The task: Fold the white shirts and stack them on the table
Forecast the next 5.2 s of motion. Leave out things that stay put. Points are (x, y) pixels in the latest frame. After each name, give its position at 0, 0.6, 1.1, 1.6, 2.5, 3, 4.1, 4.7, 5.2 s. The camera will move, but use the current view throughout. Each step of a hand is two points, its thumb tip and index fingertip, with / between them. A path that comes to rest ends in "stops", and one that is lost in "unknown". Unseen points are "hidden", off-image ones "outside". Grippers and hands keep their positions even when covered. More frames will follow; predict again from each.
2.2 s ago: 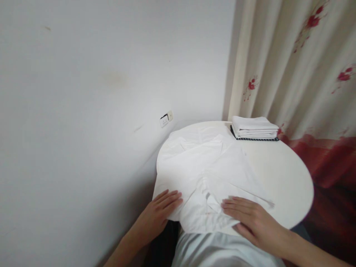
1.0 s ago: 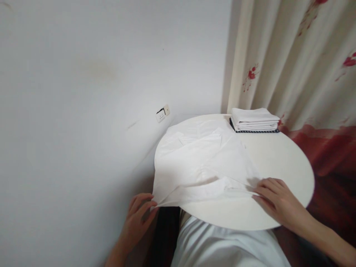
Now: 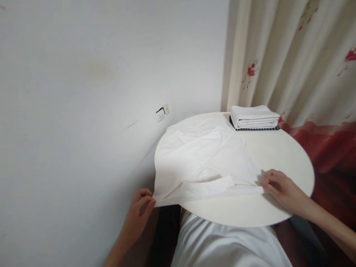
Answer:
white shirt: (200, 161) (201, 162) (199, 160) (202, 161) (202, 159) (201, 160) (202, 162) (203, 159) (202, 152)
left hand: (155, 199)/(154, 205) (189, 206)/(195, 187) (200, 203)/(199, 182) (156, 205)/(164, 188) (158, 202)/(155, 203) (162, 207)/(183, 190) (148, 205)/(158, 197) (146, 171)/(147, 176) (172, 146)/(169, 149)
right hand: (261, 182)/(265, 190) (253, 186)/(245, 177) (221, 202)/(217, 179) (256, 201)/(250, 181) (269, 184)/(269, 184) (246, 200)/(231, 186) (277, 189)/(265, 186) (272, 157)/(273, 163) (231, 139)/(237, 142)

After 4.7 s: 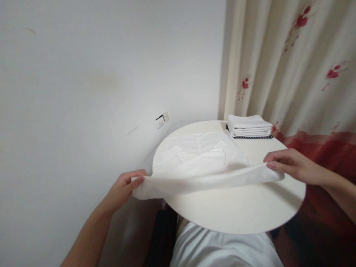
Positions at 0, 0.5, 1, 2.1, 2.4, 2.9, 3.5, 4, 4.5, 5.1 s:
white shirt: (201, 165) (201, 159) (200, 160) (199, 160) (199, 159) (207, 178) stops
left hand: (146, 176)/(147, 182) (171, 152)/(168, 156) (174, 151)/(173, 148) (155, 169)/(156, 169) (156, 178)/(155, 172) (153, 191)/(156, 179) (204, 164)/(204, 167) (202, 167)/(205, 162) (208, 179)/(208, 164) (170, 173)/(168, 162)
right hand: (265, 164)/(267, 170) (228, 147)/(234, 149) (229, 146)/(230, 148) (243, 154)/(243, 155) (249, 167)/(245, 163) (272, 195)/(266, 187) (216, 163)/(216, 168) (216, 165)/(216, 167) (214, 173)/(213, 161) (245, 170)/(245, 157)

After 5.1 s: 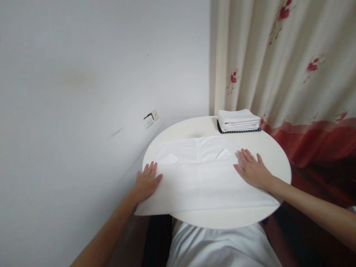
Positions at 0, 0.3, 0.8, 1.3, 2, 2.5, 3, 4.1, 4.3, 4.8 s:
white shirt: (200, 177) (200, 176) (199, 176) (199, 175) (197, 164) stops
left hand: (161, 174)/(158, 163) (187, 183)/(189, 168) (164, 211)/(170, 184) (141, 206)/(154, 196) (134, 154)/(134, 153) (162, 148)/(162, 148) (200, 158)/(203, 149) (187, 158)/(186, 150) (164, 158)/(163, 151) (170, 153)/(169, 151)
right hand: (235, 164)/(235, 151) (216, 177)/(211, 161) (244, 190)/(235, 172) (264, 197)/(250, 190) (254, 143)/(254, 141) (232, 141)/(232, 141) (201, 158)/(200, 149) (209, 156)/(209, 149) (222, 150)/(222, 144) (226, 147)/(225, 145)

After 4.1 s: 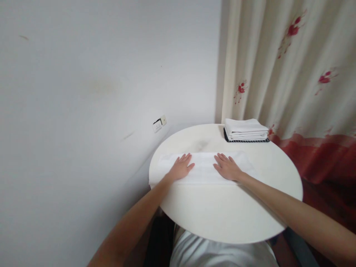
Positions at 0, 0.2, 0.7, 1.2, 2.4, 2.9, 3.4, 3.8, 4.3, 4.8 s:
white shirt: (203, 168) (201, 168) (203, 170) (204, 169) (211, 167) stops
left hand: (193, 165)/(192, 157) (170, 163)/(170, 156) (176, 158)/(176, 156) (173, 159)/(173, 157) (211, 161)/(213, 154) (215, 167)/(218, 158) (220, 181)/(226, 169) (211, 180)/(224, 174) (206, 177)/(218, 175) (209, 184)/(219, 180)
right hand: (215, 164)/(216, 156) (228, 159)/(229, 152) (233, 155)/(231, 154) (234, 155)/(233, 154) (217, 158)/(212, 153) (217, 162)/(217, 153) (259, 161)/(257, 158) (262, 166)/(259, 161) (266, 166)/(261, 161) (253, 160)/(255, 154)

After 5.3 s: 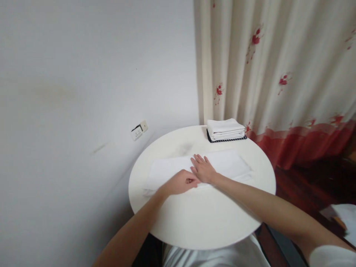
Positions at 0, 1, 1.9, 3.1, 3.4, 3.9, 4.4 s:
left hand: (197, 179)/(201, 181) (199, 163)/(198, 155) (167, 170)/(164, 162) (198, 164)/(197, 156) (192, 160)/(190, 155) (172, 158)/(171, 156) (157, 172)/(152, 167)
right hand: (192, 167)/(191, 158) (213, 157)/(215, 149) (225, 158)/(226, 151) (199, 160)/(198, 155) (199, 160)/(199, 154) (193, 168)/(193, 158) unknown

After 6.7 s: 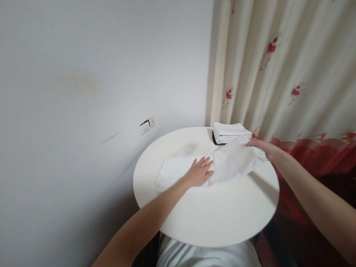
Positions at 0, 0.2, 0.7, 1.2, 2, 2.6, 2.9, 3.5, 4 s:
white shirt: (210, 168) (213, 168) (212, 168) (218, 169) (209, 170) (205, 172) (205, 173) (191, 172) (204, 171)
left hand: (213, 173)/(213, 162) (219, 180)/(218, 166) (219, 169)/(220, 171) (226, 165)/(222, 155) (200, 153)/(203, 157) (195, 166)/(196, 162) (193, 166)/(195, 162) unknown

